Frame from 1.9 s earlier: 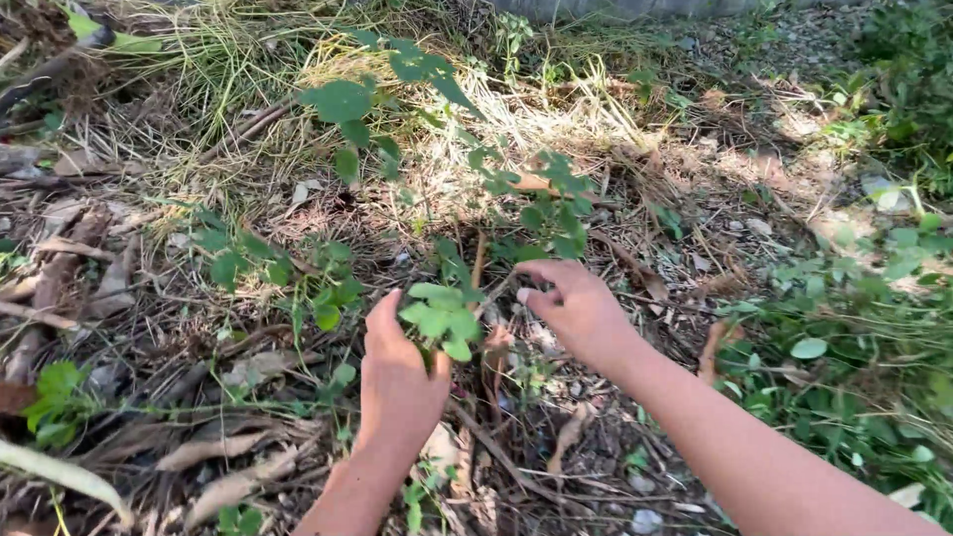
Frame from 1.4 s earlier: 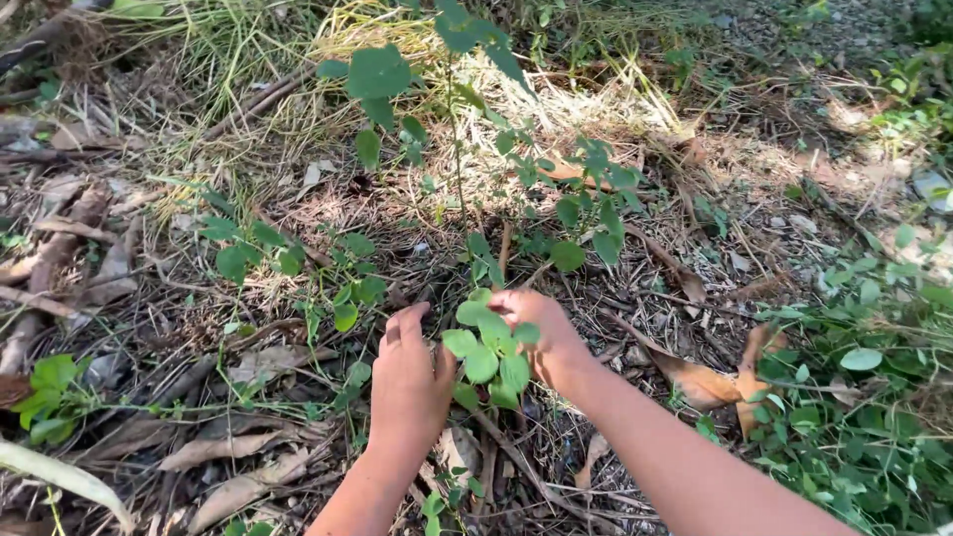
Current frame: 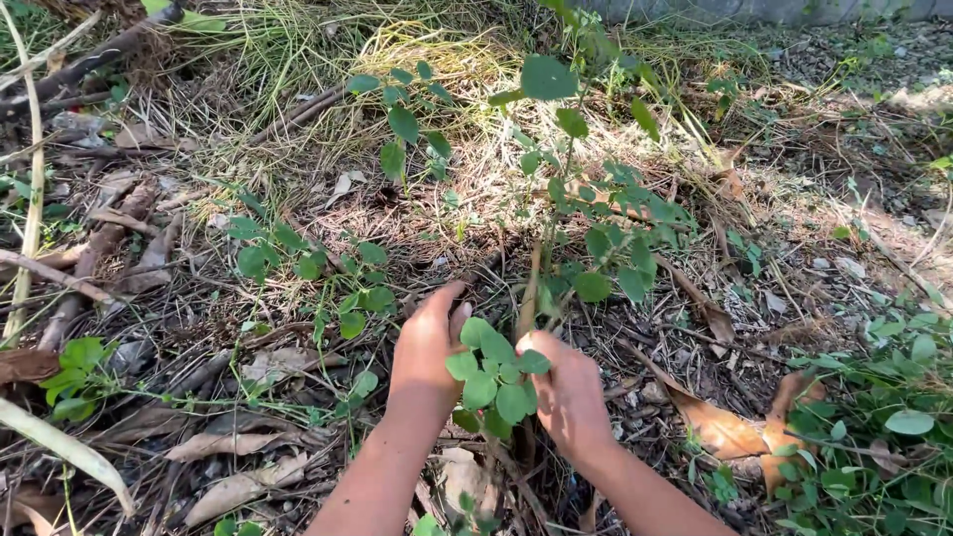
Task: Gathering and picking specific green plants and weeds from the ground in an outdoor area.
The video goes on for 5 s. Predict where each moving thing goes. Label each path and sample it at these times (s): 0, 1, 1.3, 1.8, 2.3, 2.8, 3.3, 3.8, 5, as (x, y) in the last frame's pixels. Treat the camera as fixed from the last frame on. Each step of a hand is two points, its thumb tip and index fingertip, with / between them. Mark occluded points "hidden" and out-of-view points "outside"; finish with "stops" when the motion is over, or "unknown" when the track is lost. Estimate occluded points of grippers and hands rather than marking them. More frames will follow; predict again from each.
bunch of leafy green weeds: (566, 149) (273, 135) (81, 244) (45, 251) outside (120, 197) (332, 239) (216, 241) (195, 245)
left hand: (451, 348)/(460, 289) (345, 301)/(368, 288) (282, 388)/(317, 371) (286, 384)/(311, 371) (285, 400)/(304, 361) (316, 365)/(325, 358) (374, 360)/(384, 349) (360, 369)/(381, 366) (360, 342)/(371, 327)
right hand: (529, 347)/(516, 353) (447, 327)/(434, 310) (446, 395)/(443, 374) (402, 390)/(413, 393) (441, 387)/(438, 391) (398, 334)/(393, 322) (392, 328)/(389, 317) (418, 362)/(399, 347) (400, 346)/(397, 350)

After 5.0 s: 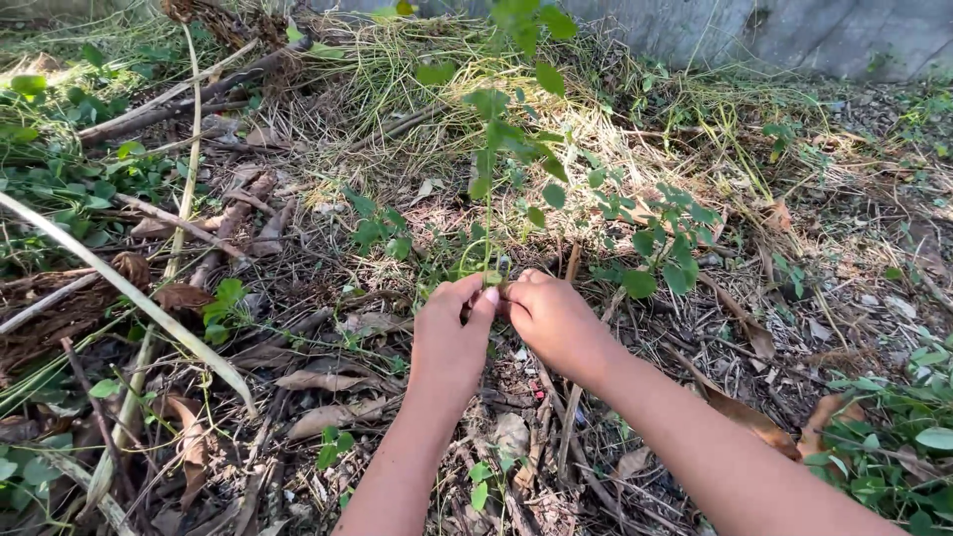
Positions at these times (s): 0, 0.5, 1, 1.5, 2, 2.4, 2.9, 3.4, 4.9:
bunch of leafy green weeds: (499, 171) (417, 186) (380, 211) (389, 216) (362, 209) (325, 225) (276, 248) (301, 256) (326, 239)
left hand: (485, 294)/(488, 286) (411, 296)/(425, 299) (386, 315)/(401, 304) (389, 314)/(405, 308) (377, 304)/(383, 303) (333, 318)/(338, 310) (292, 344)/(295, 335) (309, 332)/(331, 331) (352, 307)/(344, 308)
right hand: (510, 305)/(502, 310) (473, 315)/(472, 311) (442, 356)/(442, 346) (458, 313)/(449, 323) (399, 282)/(402, 278) (385, 303)/(383, 292) (416, 353)/(406, 345) (432, 342)/(430, 347) (379, 332)/(371, 315)

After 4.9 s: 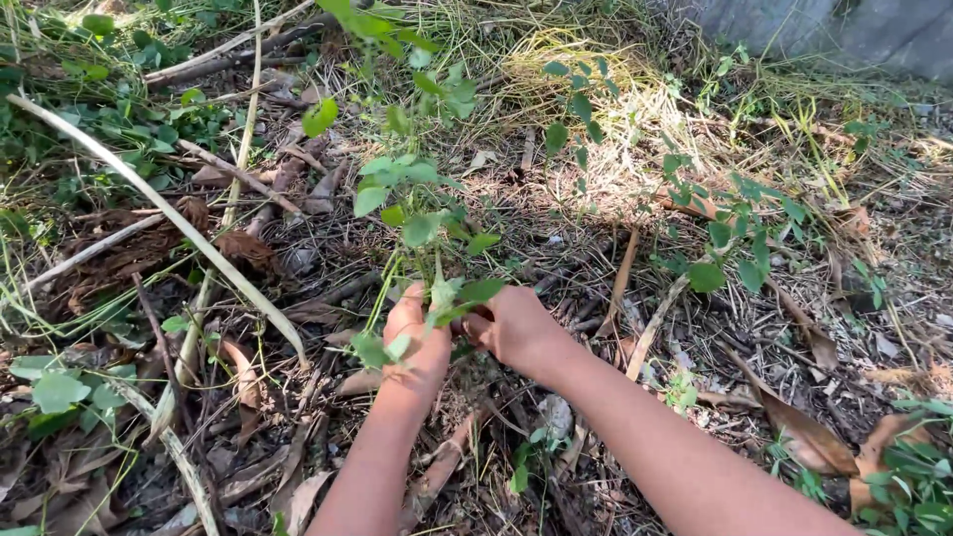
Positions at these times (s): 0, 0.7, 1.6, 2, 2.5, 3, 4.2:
bunch of leafy green weeds: (417, 216) (396, 208) (424, 191) (391, 183) (380, 149) (444, 179) (403, 177)
left hand: (435, 289)/(421, 288) (402, 295)/(399, 286) (424, 288)/(421, 271) (405, 282)/(404, 262) (394, 239)/(407, 224) (426, 285)/(439, 270) (426, 291)/(414, 279)
right hand: (475, 321)/(462, 301) (499, 341)/(495, 346) (453, 312)/(446, 298) (434, 357)/(441, 363) (483, 355)/(479, 365) (484, 234)/(485, 238) (504, 272)/(505, 275)

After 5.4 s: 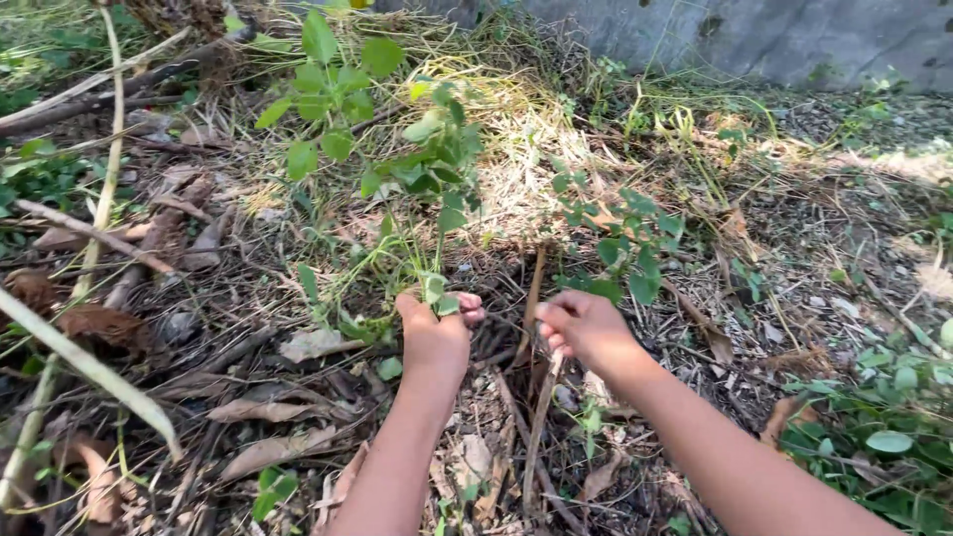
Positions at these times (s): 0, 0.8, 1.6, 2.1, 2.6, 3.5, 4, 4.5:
bunch of leafy green weeds: (402, 194) (497, 210) (525, 193) (535, 166) (584, 175) (563, 163) (566, 150) (580, 147)
left hand: (444, 312)/(453, 303) (536, 324)/(541, 311) (561, 307)/(555, 324) (552, 262)/(565, 260) (573, 257)/(584, 252) (538, 228)/(567, 219) (563, 226)/(570, 224) (570, 224)/(571, 218)
right hand: (542, 309)/(540, 315) (604, 314)/(601, 302) (636, 296)/(628, 310) (632, 288)/(626, 287) (614, 265)/(598, 251) (655, 297)/(646, 298) (616, 292)/(610, 298) (625, 233)/(613, 240)

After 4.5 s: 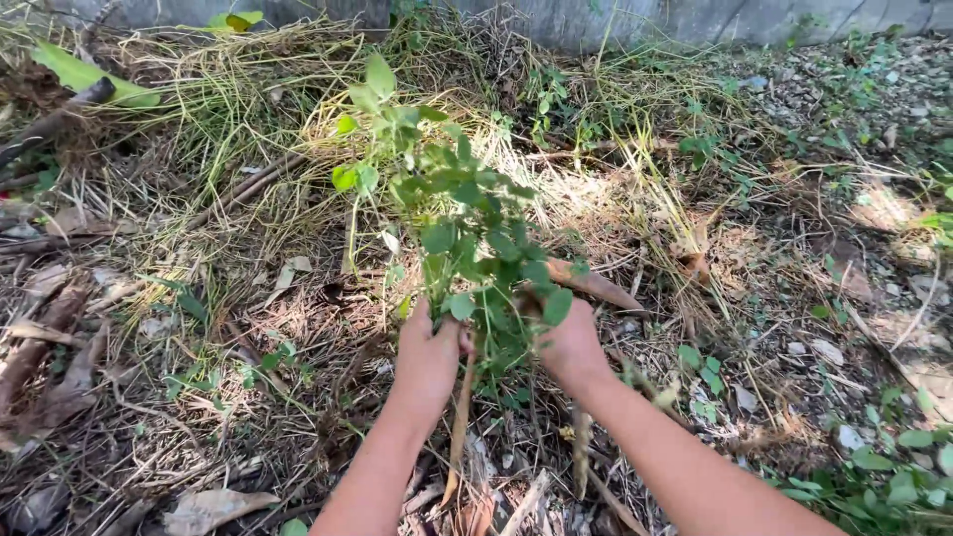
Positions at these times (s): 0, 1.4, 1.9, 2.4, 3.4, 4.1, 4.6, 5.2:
bunch of leafy green weeds: (454, 216) (326, 206) (351, 254) (423, 261) (553, 284) (641, 297) (853, 360) outside
left hand: (454, 316)/(460, 300) (348, 288)/(374, 277) (376, 336)/(373, 323) (432, 342)/(434, 327) (500, 342)/(498, 318) (655, 245)/(621, 213) (930, 412)/(795, 351) outside
right hand: (524, 308)/(516, 312) (511, 304)/(506, 301) (516, 359)/(503, 351) (527, 339)/(525, 331) (543, 348)/(522, 247) (668, 224)/(644, 168) (923, 305)/(910, 249) outside

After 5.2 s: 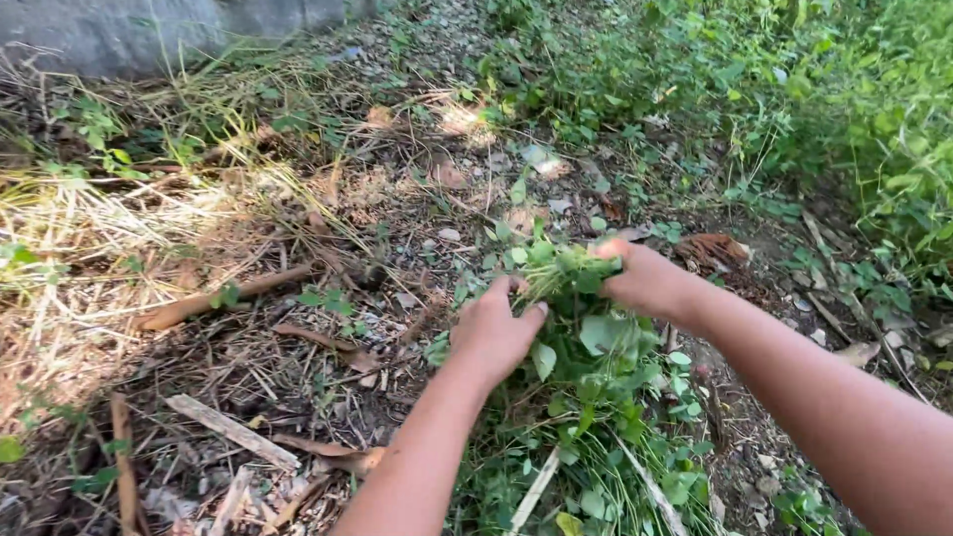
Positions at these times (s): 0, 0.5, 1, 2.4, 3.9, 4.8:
bunch of leafy green weeds: (563, 280) (555, 304) (496, 270) outside hidden hidden
pile of pulled green weeds: (581, 424) (576, 423) (526, 385) (59, 422) (59, 422) hidden
brown fibrous husk: (712, 250) (712, 250) (674, 254) (317, 245) stops
left hand: (547, 314)/(530, 296) (542, 341)/(478, 317) (483, 314)/(448, 299) outside (487, 121)/(442, 115) (522, 108)/(491, 108)
right hand: (586, 296)/(576, 279) (572, 341)/(611, 317) (498, 314)/(519, 310) outside/(36, 344) (515, 103)/(509, 94) (554, 134)/(544, 122)

